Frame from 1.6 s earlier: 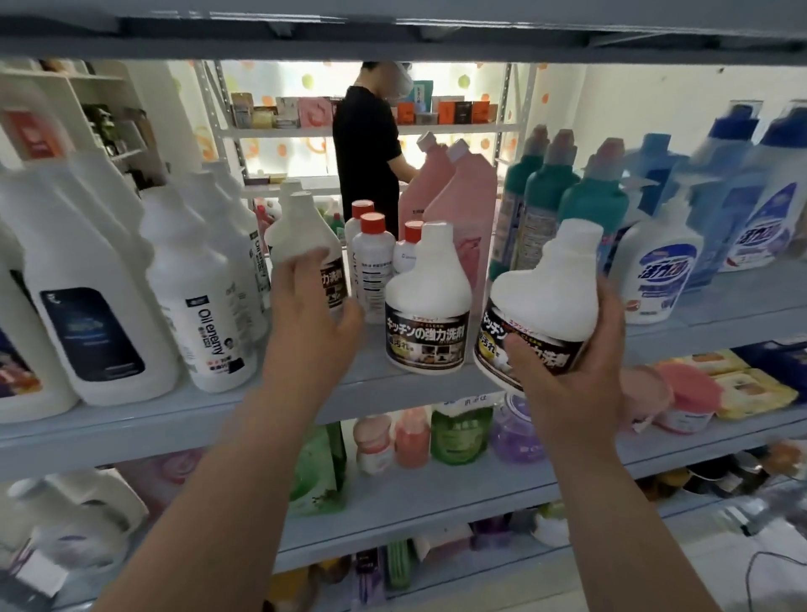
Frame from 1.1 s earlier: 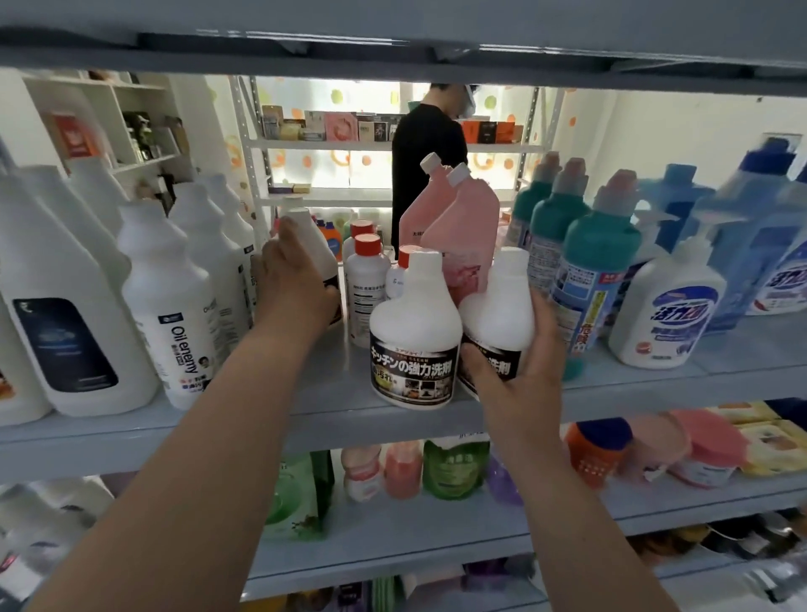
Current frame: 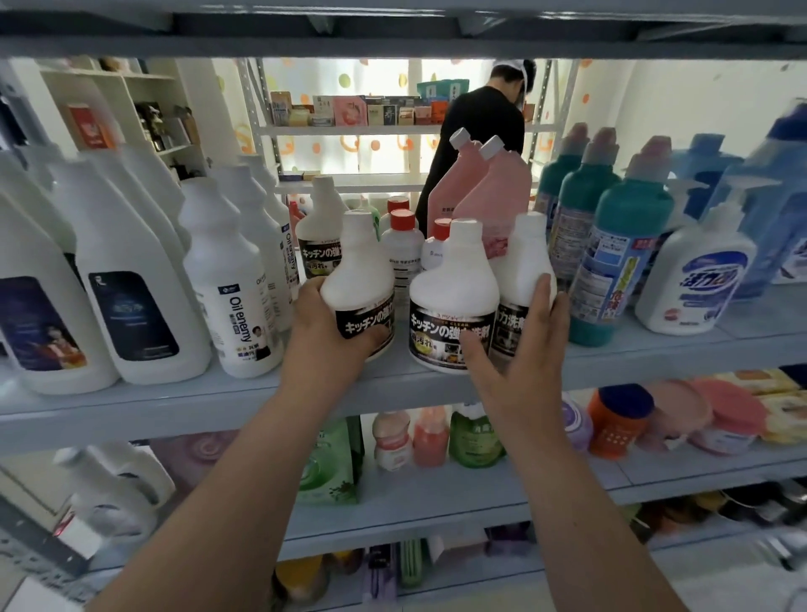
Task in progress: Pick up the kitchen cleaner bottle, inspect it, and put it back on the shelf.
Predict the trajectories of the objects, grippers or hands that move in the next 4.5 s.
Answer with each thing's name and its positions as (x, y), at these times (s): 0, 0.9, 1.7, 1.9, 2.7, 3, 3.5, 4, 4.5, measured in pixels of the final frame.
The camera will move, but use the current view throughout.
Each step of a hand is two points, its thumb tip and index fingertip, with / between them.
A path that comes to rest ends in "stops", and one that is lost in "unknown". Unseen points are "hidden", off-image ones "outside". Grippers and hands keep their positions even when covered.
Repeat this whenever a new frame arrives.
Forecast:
white kitchen cleaner bottle with black label: (358, 291) (213, 561) (205, 601) (234, 571) (189, 589) (187, 591) outside (166, 549) (194, 551)
left hand: (381, 327)/(328, 280) (173, 553)/(262, 554) outside/(217, 564) (184, 557)/(247, 566) outside/(220, 538) outside/(190, 563) outside (116, 582)/(144, 542) outside/(166, 537)
right hand: (464, 335)/(545, 274) (227, 604)/(261, 499) (232, 585)/(265, 507) (299, 518)/(274, 486) (187, 584)/(261, 466) (242, 544)/(251, 463) (99, 610)/(119, 518) (216, 516)/(217, 487) (273, 510)/(259, 472)

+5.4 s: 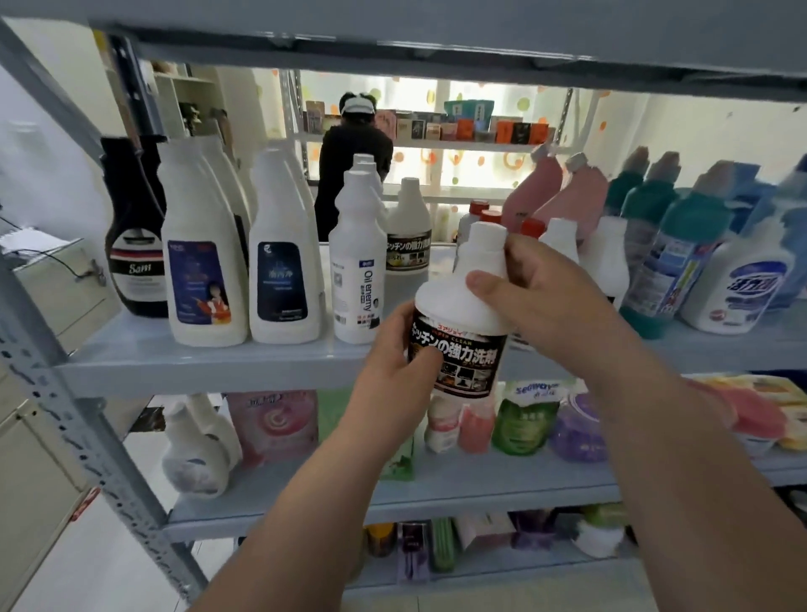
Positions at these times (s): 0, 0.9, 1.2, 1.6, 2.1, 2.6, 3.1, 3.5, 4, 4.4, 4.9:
white kitchen cleaner bottle with black label: (462, 318) (476, 285) (475, 284) (476, 285) (474, 283) (472, 282) (468, 275) (434, 256) (413, 247) stops
white kitchen cleaner bottle with black label: (409, 230) (416, 224) (418, 235) (422, 246) (428, 269) (427, 290) (433, 298) (402, 326) (389, 338) (399, 383) (385, 432)
left hand: (434, 353)/(440, 304) (429, 209)/(421, 178) (431, 213)/(405, 168) (429, 205)/(406, 187) (432, 217)/(412, 203) (439, 240)/(414, 201) (458, 320)/(419, 256) (423, 346)/(390, 283) (401, 349)/(367, 315) (372, 373)/(366, 341) (401, 525)/(338, 440)
right hand: (468, 268)/(465, 249) (470, 246)/(472, 206) (478, 250)/(479, 195) (478, 254)/(483, 193) (475, 251)/(486, 196) (474, 255)/(482, 197) (469, 257)/(455, 198) (450, 252)/(421, 229) (426, 231)/(421, 192) (404, 353)/(391, 347) (394, 421)/(385, 402)

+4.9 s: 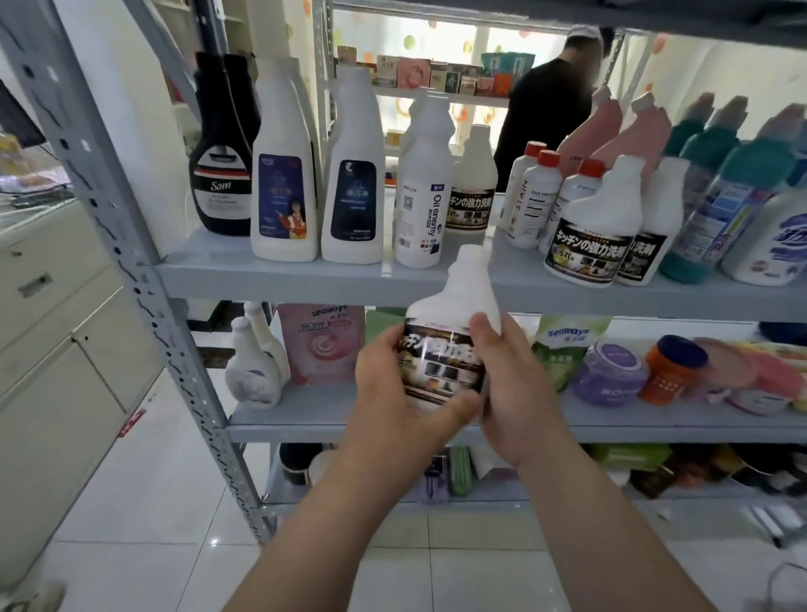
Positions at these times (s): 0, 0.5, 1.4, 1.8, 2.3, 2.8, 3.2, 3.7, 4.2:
white kitchen cleaner bottle with black label: (451, 336) (397, 382) (376, 404) (340, 395) (347, 390) (320, 402) (405, 365) (454, 365) (498, 267)
left hand: (476, 396)/(418, 332) (359, 384)/(410, 379) (336, 394)/(373, 411) (290, 382)/(329, 396) (314, 403)/(346, 394) (305, 398)/(338, 397) (372, 405)/(381, 362) (449, 420)/(426, 373) (455, 297)/(459, 269)
right hand: (472, 315)/(456, 307) (416, 362)/(383, 364) (369, 393)/(378, 344) (373, 362)/(369, 343) (380, 383)/(365, 335) (345, 406)/(339, 355) (429, 354)/(382, 363) (485, 351)/(437, 351) (492, 296)/(542, 241)

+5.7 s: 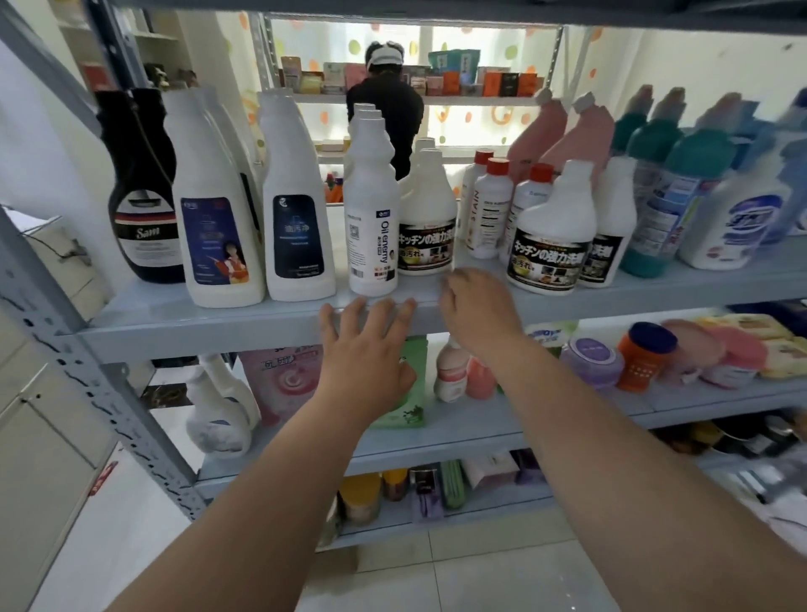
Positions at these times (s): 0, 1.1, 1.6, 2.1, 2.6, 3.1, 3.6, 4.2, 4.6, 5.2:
white kitchen cleaner bottle with black label: (609, 227) (609, 227) (609, 227) (609, 227) (592, 228) (492, 243) (449, 242) (439, 233) stops
white kitchen cleaner bottle with black label: (555, 235) (464, 239) (431, 231) (422, 204) stops
left hand: (408, 365)/(403, 299) (428, 358)/(425, 301) (429, 359)/(427, 301) (425, 361)/(423, 302) (429, 358)/(424, 302) (431, 358)/(424, 303) (429, 358)/(422, 299) (435, 361)/(419, 291) (439, 357)/(422, 293) (497, 344)/(486, 294)
right hand: (447, 286)/(447, 274) (473, 266)/(494, 232) (446, 257)/(463, 228) (514, 258)/(532, 224) (565, 251)/(614, 209) (489, 270)/(512, 221) (448, 270)/(465, 221) (443, 256)/(458, 220) (504, 263)/(521, 237) (509, 241)/(533, 222)

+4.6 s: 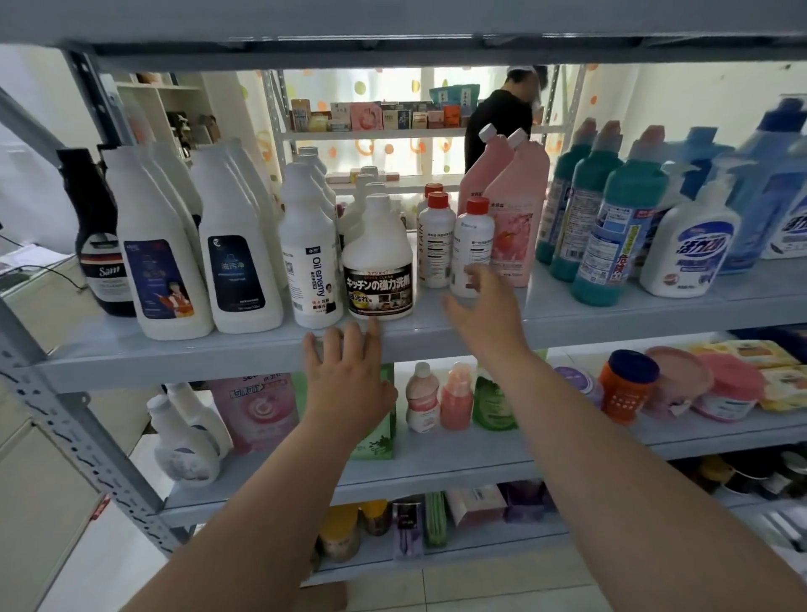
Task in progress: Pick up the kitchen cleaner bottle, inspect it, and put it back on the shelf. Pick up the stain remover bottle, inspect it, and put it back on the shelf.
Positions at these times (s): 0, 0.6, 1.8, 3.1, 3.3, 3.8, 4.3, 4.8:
small white stain remover bottle with red cap: (472, 247) (469, 248) (491, 253) (492, 255) (495, 254) (513, 257) (517, 256) (509, 251)
left hand: (382, 388)/(366, 324) (443, 374)/(432, 324) (471, 257)/(480, 258) (470, 251)/(485, 260) (478, 253)/(470, 252) (502, 271)/(487, 263) (483, 265)/(489, 241) (450, 249)/(442, 232)
right hand: (442, 294)/(462, 268) (454, 272)/(480, 253) (510, 272)/(507, 236) (508, 268)/(511, 227) (504, 267)/(502, 229) (508, 276)/(506, 245) (496, 280)/(518, 229) (491, 280)/(521, 229)

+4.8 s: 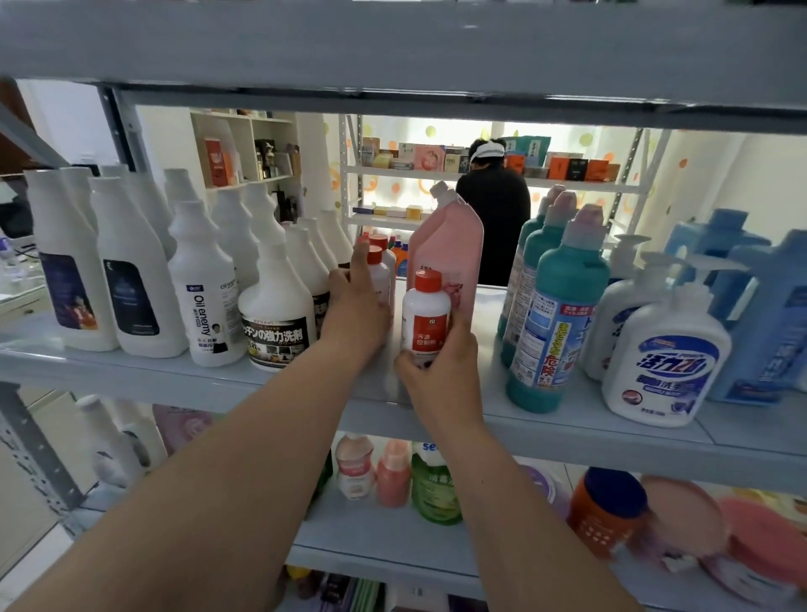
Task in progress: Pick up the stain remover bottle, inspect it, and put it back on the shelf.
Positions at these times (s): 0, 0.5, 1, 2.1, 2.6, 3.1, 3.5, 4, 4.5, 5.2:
small white stain remover bottle with red cap: (377, 285) (369, 315) (391, 415) (311, 467) (281, 425) (245, 405) (244, 413) (388, 375) (449, 349) (439, 349)
small white stain remover bottle with red cap: (383, 255) (383, 255) (383, 255) (383, 255) (383, 255) (383, 255) (383, 255) (383, 255) (382, 272) (369, 314)
left hand: (380, 306)/(381, 286) (388, 352)/(362, 323) (401, 467)/(374, 415) (298, 470)/(351, 466) (243, 456)/(266, 439) (180, 466)/(224, 431) (202, 480)/(178, 438) (357, 417)/(364, 390) (395, 298)/(366, 236) (373, 336)/(347, 267)
right hand: (399, 351)/(449, 300) (403, 354)/(456, 306) (413, 449)/(404, 408) (331, 453)/(337, 406) (277, 435)/(305, 397) (243, 403)/(257, 398) (274, 424)/(264, 393) (358, 382)/(400, 342) (418, 359)/(459, 318) (408, 361)/(446, 324)

